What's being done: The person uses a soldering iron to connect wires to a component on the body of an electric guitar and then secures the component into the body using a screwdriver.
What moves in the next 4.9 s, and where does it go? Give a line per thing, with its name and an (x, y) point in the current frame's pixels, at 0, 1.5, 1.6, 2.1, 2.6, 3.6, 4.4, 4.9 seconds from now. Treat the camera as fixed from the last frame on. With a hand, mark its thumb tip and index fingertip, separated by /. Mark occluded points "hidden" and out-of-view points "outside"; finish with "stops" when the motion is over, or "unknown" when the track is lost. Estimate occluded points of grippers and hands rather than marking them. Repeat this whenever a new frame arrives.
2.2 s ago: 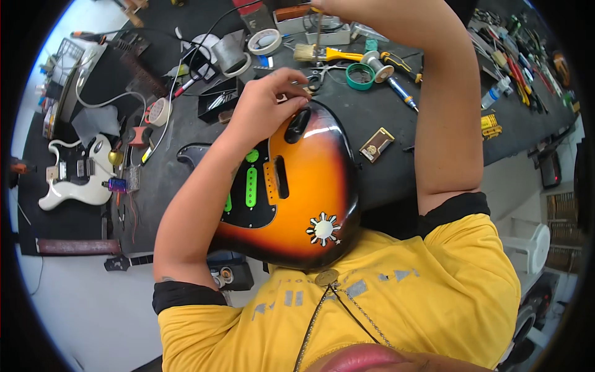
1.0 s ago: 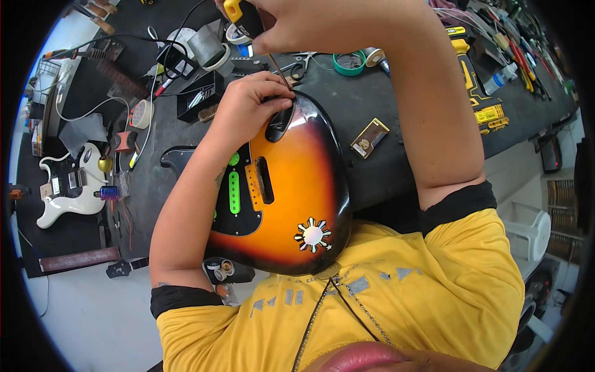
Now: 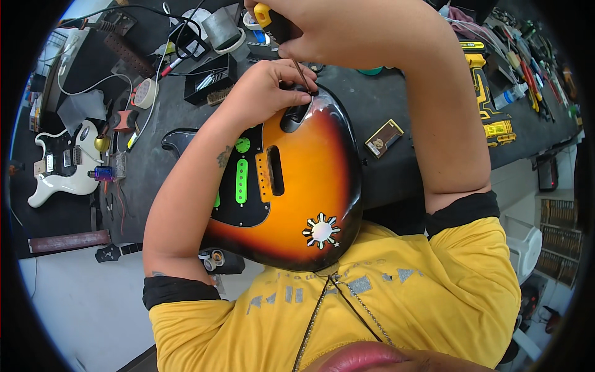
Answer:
yellow and black screwdriver: (282, 33) (304, 36) (293, 42) (299, 41) (293, 45) (302, 42) (308, 39) (291, 48)
left hand: (306, 100)/(312, 91) (308, 82)/(316, 76) (307, 83)/(314, 76) (307, 82)/(317, 73) (302, 83)/(312, 74) (301, 84)/(311, 79) (285, 121)/(294, 81) (278, 132)/(297, 82)
right hand: (294, 35)/(284, 12) (277, 1)/outside (268, 8)/outside (275, 9)/(275, 5) (264, 42)/(275, 18) (293, 23)/(297, 12) (302, 18)/(304, 15) (284, 31)/(291, 25)

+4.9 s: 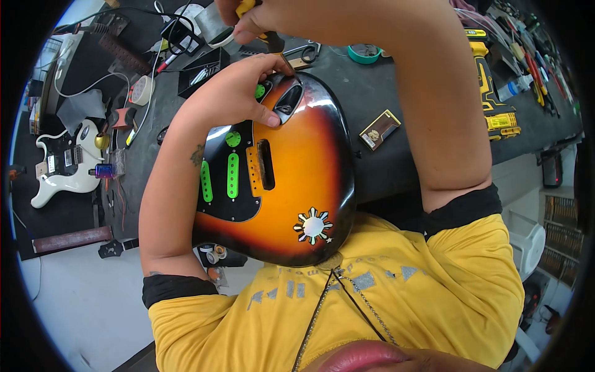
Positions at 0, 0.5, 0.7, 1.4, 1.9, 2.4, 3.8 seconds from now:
yellow and black screwdriver: (271, 39) (275, 38) (248, 9) outside outside outside (186, 76)
sunburst electric guitar body: (263, 172) (270, 171) (276, 164) (263, 168) stops
small metal screw: hidden hidden hidden hidden hidden (92, 160) (228, 155)
left hand: (270, 124)/(289, 73) (273, 118)/(289, 73) (277, 121)/(289, 76) (120, 167)/(120, 162) (124, 162)/(121, 160) (88, 161)/(91, 157) (224, 162)/(219, 141)
right hand: (261, 22)/(269, 15) (250, 21)/(265, 10) (252, 23)/(248, 10) unknown

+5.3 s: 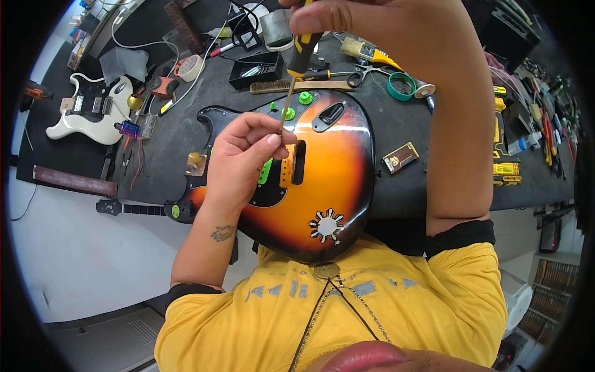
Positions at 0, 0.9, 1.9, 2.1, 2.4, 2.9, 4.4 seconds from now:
yellow and black screwdriver: (299, 61) (303, 75) (303, 74) (309, 73) (305, 79) stops
small metal screw: (280, 135) (313, 128) (314, 126) (314, 125) hidden hidden hidden
left hand: (274, 140)/(274, 125) (304, 124)/(311, 106) (307, 117)/(310, 109) (310, 117)/(315, 107) (307, 116)/(309, 105) (308, 110)/(308, 103) (308, 116)/(316, 109)
right hand: (282, 28)/(283, 11) (300, 65)/(290, 50) (266, 52)/(299, 30) (277, 50)/(287, 31) (268, 53)/(302, 35) (275, 58)/(309, 40) (291, 61)/(293, 50)

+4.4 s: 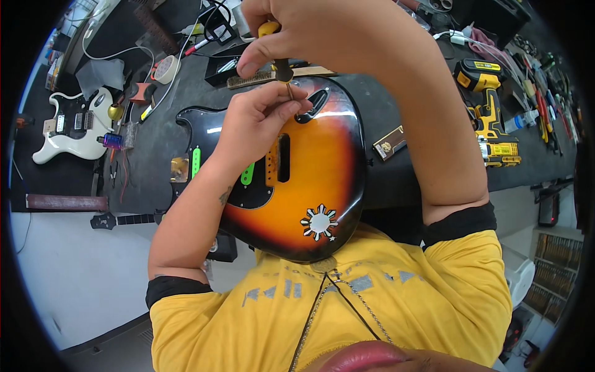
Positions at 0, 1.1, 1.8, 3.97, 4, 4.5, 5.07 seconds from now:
yellow and black screwdriver: (282, 67) (279, 72) (273, 81) (266, 82) (265, 83) (291, 52) (261, 41)
left hand: (294, 105)/(301, 96) (296, 104)/(302, 98) (299, 105)/(304, 101) (296, 108)/(303, 103) (296, 109)/(303, 103) (301, 103)/(306, 98) (288, 84)/(294, 79)
right hand: (267, 46)/(269, 34) (273, 53)/(270, 44) (273, 59)/(281, 41) (246, 63)/(236, 51) (245, 63)/(239, 50) (298, 33)/(300, 21) (371, 102)/(373, 89)

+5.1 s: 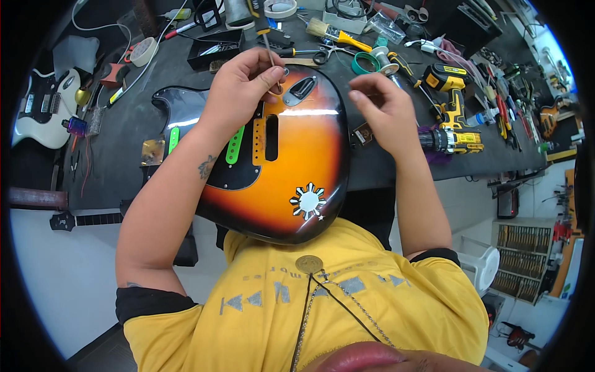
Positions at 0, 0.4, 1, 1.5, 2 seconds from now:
yellow and black screwdriver: (260, 24) (243, 20) (309, 1) (331, 22) (324, 25)
sunburst electric guitar body: (261, 151) (263, 150) (261, 149) (267, 142) (268, 141)
left hand: (280, 68)/(284, 64) (269, 59)/(273, 58) (314, 56)/(312, 48) (314, 68)/(315, 60) (317, 56)/(320, 57)
right hand: (353, 91)/(354, 80) (295, 86)/(298, 61) outside outside/(349, 7) (313, 1)/(333, 4)

